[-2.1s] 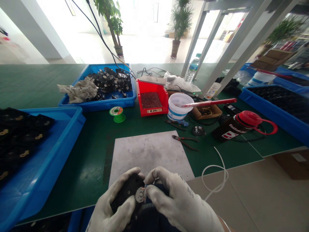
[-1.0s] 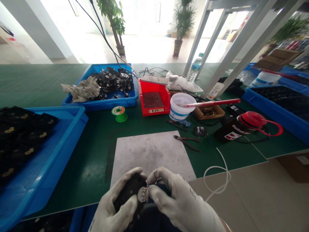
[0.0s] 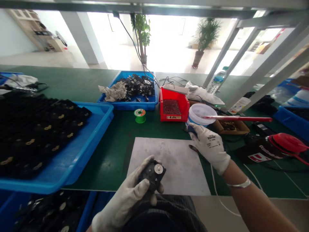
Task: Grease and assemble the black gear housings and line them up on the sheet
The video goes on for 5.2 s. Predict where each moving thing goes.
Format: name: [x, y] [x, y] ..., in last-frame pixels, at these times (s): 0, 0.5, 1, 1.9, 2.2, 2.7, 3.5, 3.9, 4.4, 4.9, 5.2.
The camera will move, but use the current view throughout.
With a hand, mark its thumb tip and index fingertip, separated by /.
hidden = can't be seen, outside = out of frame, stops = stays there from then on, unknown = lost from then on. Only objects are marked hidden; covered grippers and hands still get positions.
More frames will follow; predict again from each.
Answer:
black gear housing: [151, 177] [152, 183] [157, 191] [159, 193] [157, 189] [153, 173] [150, 165] [150, 169] [149, 168] [153, 172] [153, 172]
black cover plate with motor: [158, 169] [159, 182] hidden hidden [167, 186] [166, 152] [166, 149] stops
blue tester with white cable: [191, 130] [186, 134] stops
left hand: [149, 177]/[151, 159] [154, 192]/[153, 163] [161, 195]/[165, 172] [157, 165]/[178, 181] [148, 161]/[171, 174] [155, 163]/[158, 159] [138, 163]/[149, 150] [145, 190]/[151, 151] [153, 179]/[140, 152] [153, 185]/[148, 157] [154, 184]/[151, 159]
right hand: [190, 133]/[188, 126] [143, 209]/[157, 176] [156, 192]/[170, 193] [162, 195]/[173, 199] [174, 179]/[178, 184] [171, 144]/[175, 151] [172, 160]/[167, 159] [168, 166]/[160, 164] [159, 180]/[164, 155] [161, 182]/[165, 157] [161, 181]/[164, 157]

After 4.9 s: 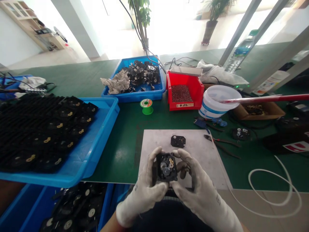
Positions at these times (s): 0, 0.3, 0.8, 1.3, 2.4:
black gear housing: [167, 168] [166, 168] [166, 166] [167, 168] [173, 168]
left hand: [167, 181]/[159, 151] [168, 180]/[162, 153] [168, 179]/[163, 153] [168, 181]/[161, 151] [168, 178]/[169, 143]
right hand: [176, 178]/[179, 151] [175, 176]/[178, 151] [175, 175]/[177, 151] [180, 175]/[178, 153] [184, 154]/[185, 158]

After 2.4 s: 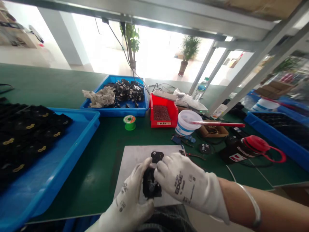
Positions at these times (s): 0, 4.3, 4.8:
right hand: [162, 169]/[162, 173] [207, 125]/[207, 125] [256, 114]/[254, 115]

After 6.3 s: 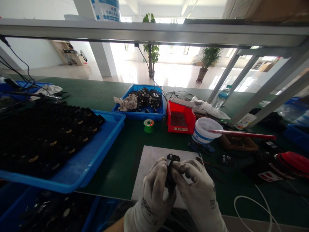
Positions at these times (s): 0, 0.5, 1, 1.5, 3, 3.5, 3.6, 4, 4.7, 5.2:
black gear housing: [170, 177] [168, 175] [168, 170] [168, 170] [164, 162] [162, 167] [161, 166] [150, 163] [133, 165] [132, 164]
long red brush: [244, 134] [244, 134] [244, 134] [244, 134] hidden [230, 170] [230, 170] [232, 153] [233, 136] [233, 136]
left hand: [167, 179]/[163, 166] [168, 180]/[156, 159] [167, 178]/[166, 163] [169, 176]/[159, 153] [166, 170]/[156, 145] [163, 172]/[160, 154] [163, 171]/[157, 151] [153, 169]/[138, 147] [136, 165]/[124, 149] unknown
right hand: [176, 167]/[174, 168] [183, 170]/[177, 158] [179, 173]/[173, 162] [201, 159]/[198, 152] unknown

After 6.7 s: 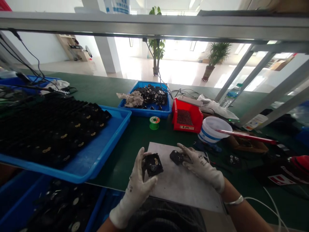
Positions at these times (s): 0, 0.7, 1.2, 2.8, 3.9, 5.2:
black gear housing: [153, 165] [164, 179] [165, 186] [168, 195] [166, 189] [167, 197]
black cover plate with motor: [177, 157] [173, 175] [174, 183] [174, 192] [172, 185] [174, 198]
blue tester with white cable: [199, 146] [199, 146] [199, 146] hidden [216, 154] [193, 198]
left hand: [156, 173]/[142, 149] [166, 190]/[159, 158] [171, 206]/[163, 162] [165, 194]/[167, 176] [170, 188]/[170, 177] [173, 203]/[175, 184]
right hand: [184, 162]/[176, 144] [173, 167]/[168, 152] [173, 174]/[168, 160] [172, 196]/[167, 185] [211, 157]/[206, 151] [181, 194]/[179, 191]

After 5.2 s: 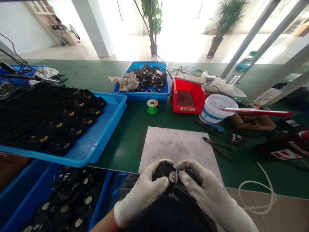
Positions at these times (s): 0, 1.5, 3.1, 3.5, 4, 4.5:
black gear housing: [165, 175] [168, 174] [172, 171] [168, 171] [167, 174] [167, 174]
black cover plate with motor: [173, 176] [173, 177] [178, 170] [175, 171] [175, 174] [175, 174]
blue tester with white cable: [190, 176] [186, 168] [197, 165] [191, 170] [194, 174] [192, 175]
left hand: [170, 181]/[173, 164] [169, 173]/[178, 163] [172, 163]/[177, 161] [176, 174]/[171, 157] [175, 177]/[170, 159] [174, 178]/[171, 160]
right hand: [179, 172]/[177, 170] [176, 169]/[177, 155] [187, 159]/[185, 161] [189, 161]/[184, 164] [183, 168]/[179, 171] [181, 168]/[178, 171]

